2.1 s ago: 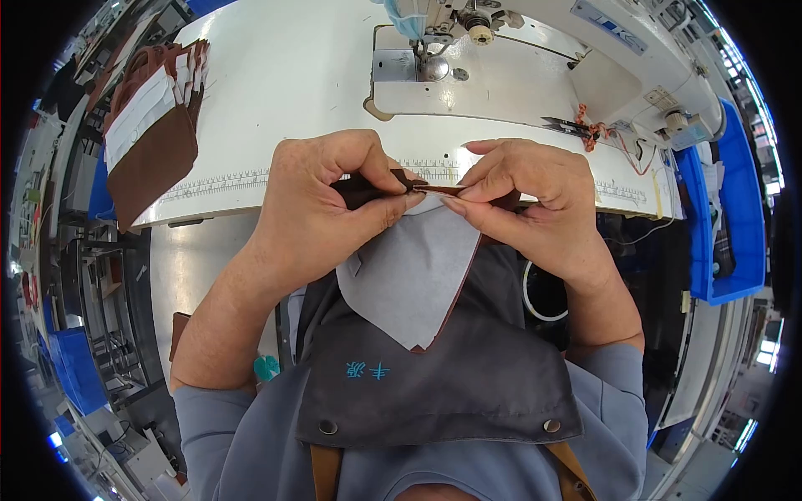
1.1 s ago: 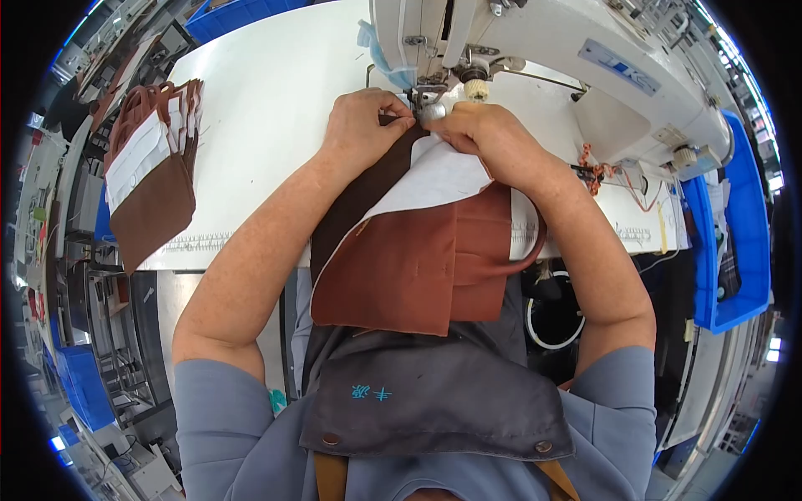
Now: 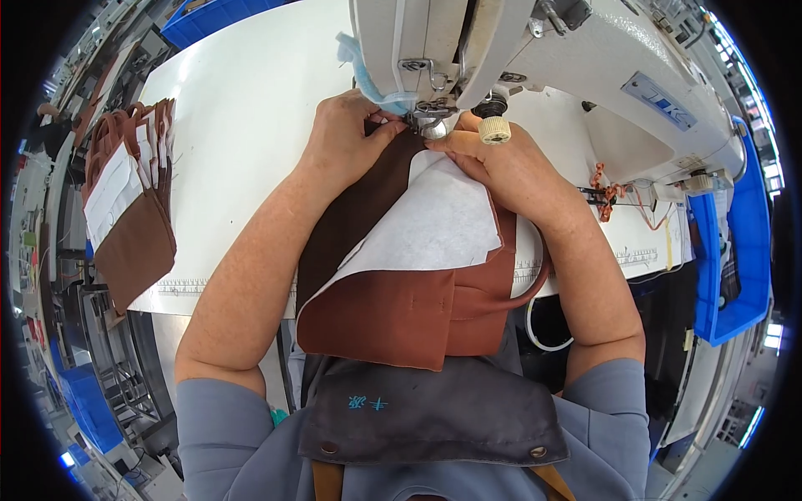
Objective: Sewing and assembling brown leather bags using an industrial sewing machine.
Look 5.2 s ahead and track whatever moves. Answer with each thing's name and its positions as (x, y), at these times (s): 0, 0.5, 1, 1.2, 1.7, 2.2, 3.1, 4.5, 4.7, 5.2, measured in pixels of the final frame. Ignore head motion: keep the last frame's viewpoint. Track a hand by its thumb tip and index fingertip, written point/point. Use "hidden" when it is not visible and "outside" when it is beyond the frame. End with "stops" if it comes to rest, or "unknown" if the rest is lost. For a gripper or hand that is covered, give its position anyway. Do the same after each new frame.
brown leather bag with white lining: (411, 254) (399, 245) (341, 204) (335, 178) (328, 162) (323, 145) (327, 143) (318, 125) stops
left hand: (397, 126)/(388, 113) (386, 112)/(382, 97) (432, 197)/(400, 124) (397, 187)/(394, 125) (376, 187)/(400, 161) (389, 151)/(401, 138) (391, 163)/(403, 151) (386, 142)/(391, 135) (385, 146)/(392, 138) (380, 152)/(397, 129)
right hand: (446, 154)/(432, 145) (445, 143)/(431, 137) (433, 173)/(422, 151) (426, 184)/(423, 156) (422, 196)/(431, 158) (418, 182)/(433, 143) (437, 167)/(434, 157) (495, 88)/(473, 109) (495, 87)/(473, 108) (485, 91)/(472, 119)

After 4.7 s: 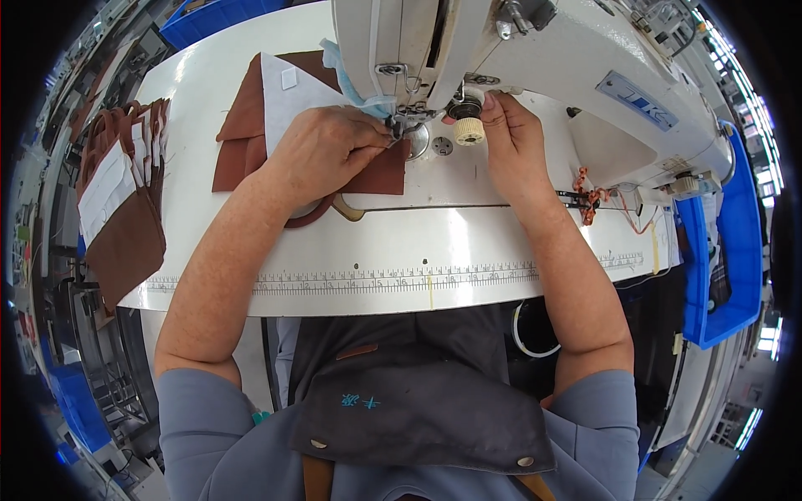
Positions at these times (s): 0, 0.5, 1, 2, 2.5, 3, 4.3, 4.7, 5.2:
brown leather bag with white lining: (307, 128) (307, 131) (318, 310) (328, 259) (304, 271) (278, 273) (300, 262) (309, 300) (348, 342)
left hand: (372, 149)/(379, 141) (367, 154)/(384, 133) (349, 228)/(343, 218) (276, 300)/(248, 257) (389, 334)/(376, 294) (311, 274)/(313, 281) (221, 236)/(214, 238) (352, 241)/(344, 224) (349, 284)/(320, 276)
right hand: (478, 91)/(457, 112) (468, 95)/(456, 124) (434, 139)/(440, 149) (383, 208)/(382, 177) (401, 194)/(383, 175) (389, 208)/(361, 199) (360, 221)/(356, 199) (381, 253)/(369, 231) (395, 285)/(401, 269)

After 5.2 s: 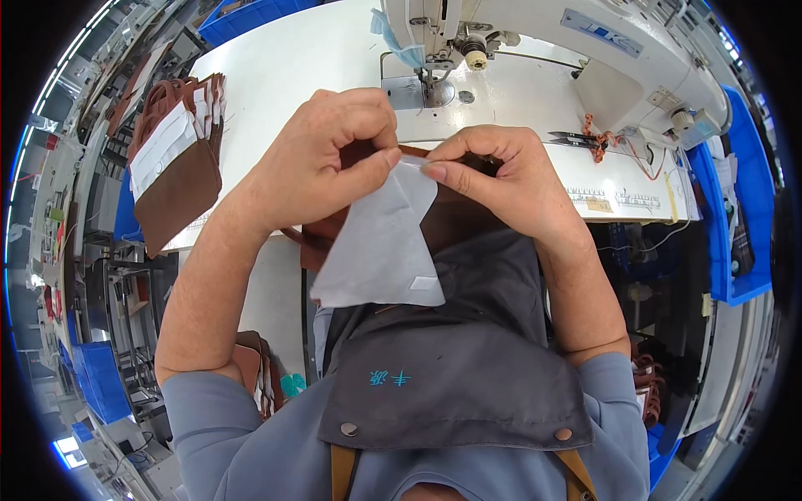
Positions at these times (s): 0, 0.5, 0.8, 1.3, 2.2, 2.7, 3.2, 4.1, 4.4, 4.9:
brown leather bag with white lining: (388, 225) (402, 241) (411, 249) (409, 248) (313, 186) (353, 191) (357, 183) (366, 159) (364, 140) (363, 140)
left hand: (392, 167)/(369, 159) (382, 201)/(366, 207) (381, 208)/(364, 218) (373, 202)/(368, 202) (358, 120)/(356, 116) (404, 151)/(403, 138) (392, 145)/(395, 136) (408, 104)/(417, 98) (410, 94)/(415, 85) (417, 89)/(417, 76)
right hand: (429, 173)/(434, 168) (440, 207)/(455, 206) (447, 216)/(470, 220) (438, 215)/(463, 215) (371, 169)/(377, 161) (423, 186)/(420, 166) (426, 188)/(418, 164) (435, 159)/(432, 132) (429, 142)/(431, 117) (427, 141)/(432, 115)

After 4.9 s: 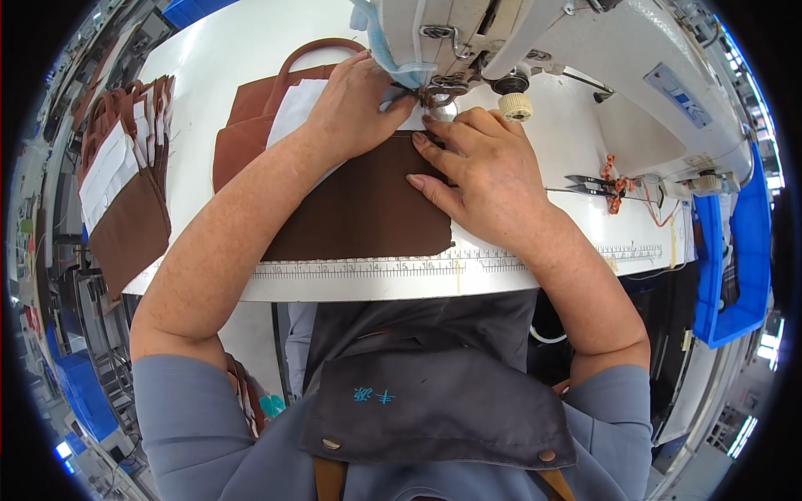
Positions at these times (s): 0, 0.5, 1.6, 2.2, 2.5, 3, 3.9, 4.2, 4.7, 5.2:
brown leather bag with white lining: (336, 169) (336, 167) (333, 151) (327, 122) (328, 121) (328, 115) (358, 62) (340, 57) (302, 214) (312, 227)
left hand: (407, 100)/(409, 81) (403, 100)/(409, 80) (405, 160)/(420, 129) (389, 135)/(411, 109) (391, 137)/(414, 110) (390, 135)/(412, 106) (405, 122)/(388, 76) (407, 130)/(375, 70) (395, 307)/(347, 212) (297, 111)/(289, 92)
right hand: (418, 179)/(425, 142) (418, 177)/(425, 140) (432, 168)/(439, 133) (430, 155)/(441, 122) (439, 151)/(444, 126) (437, 150)/(438, 123) (432, 157)/(435, 124) (437, 153)/(437, 125) (432, 161)/(428, 136) (378, 235)/(390, 192)

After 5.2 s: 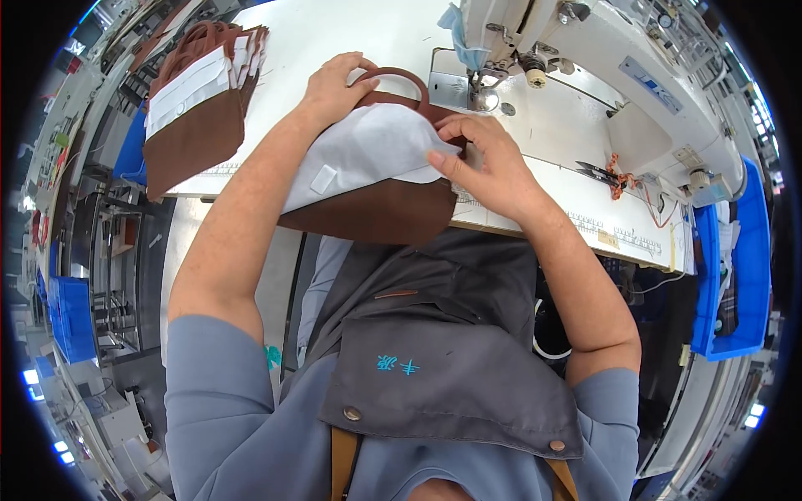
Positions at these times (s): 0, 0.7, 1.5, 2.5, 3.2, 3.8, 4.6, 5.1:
brown leather bag with white lining: (370, 165) (254, 249) (156, 310) (178, 328) stops
brown leather bag with white lining: (192, 106) (192, 106) (192, 106) (192, 106) (197, 116) (131, 158) (428, 198) (423, 210)
left hand: (371, 83)/(366, 69) (249, 197)/(261, 192) (122, 298)/(133, 295) (157, 213)/(154, 214) (211, 50)/(200, 64) (112, 136)/(127, 105) (522, 224)/(535, 221) (450, 159)/(434, 121)
right hand: (429, 168)/(441, 145) (519, 161)/(511, 155) (531, 159)/(523, 153) (506, 177)/(502, 174) (460, 189)/(454, 181) (466, 178)/(458, 165) (467, 121)/(472, 118) (454, 152)/(459, 138)

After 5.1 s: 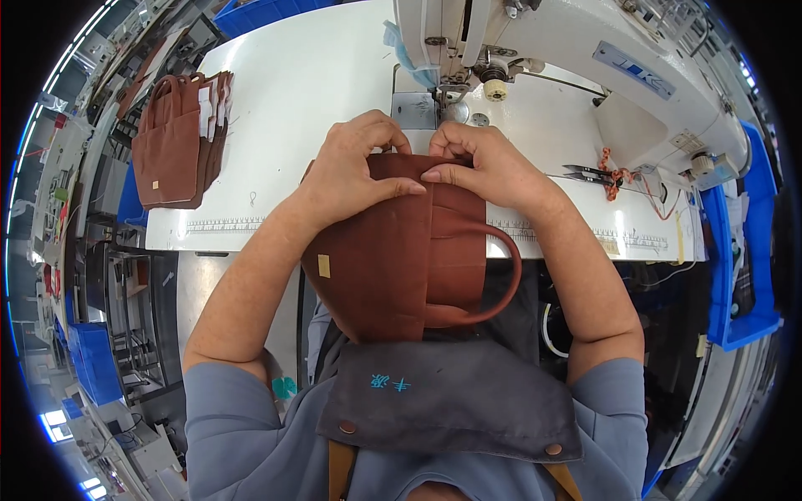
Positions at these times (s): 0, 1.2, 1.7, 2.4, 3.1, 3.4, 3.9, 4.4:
brown leather bag with white lining: (401, 244) (416, 269) (409, 270) (410, 270) (411, 261) (410, 259) (415, 241) (434, 217)
left hand: (422, 189)/(401, 149) (414, 223)/(394, 205) (413, 226)/(389, 216) (420, 228)/(397, 223) (407, 228)/(383, 219) (410, 226)/(383, 224) (419, 164)/(415, 136) (430, 119)/(426, 113)
right hand: (427, 178)/(432, 161) (462, 215)/(458, 189) (460, 232)/(459, 208) (453, 225)/(466, 199) (455, 230)/(465, 221) (455, 226)/(466, 224) (458, 170)/(458, 158) (474, 137)/(457, 129)

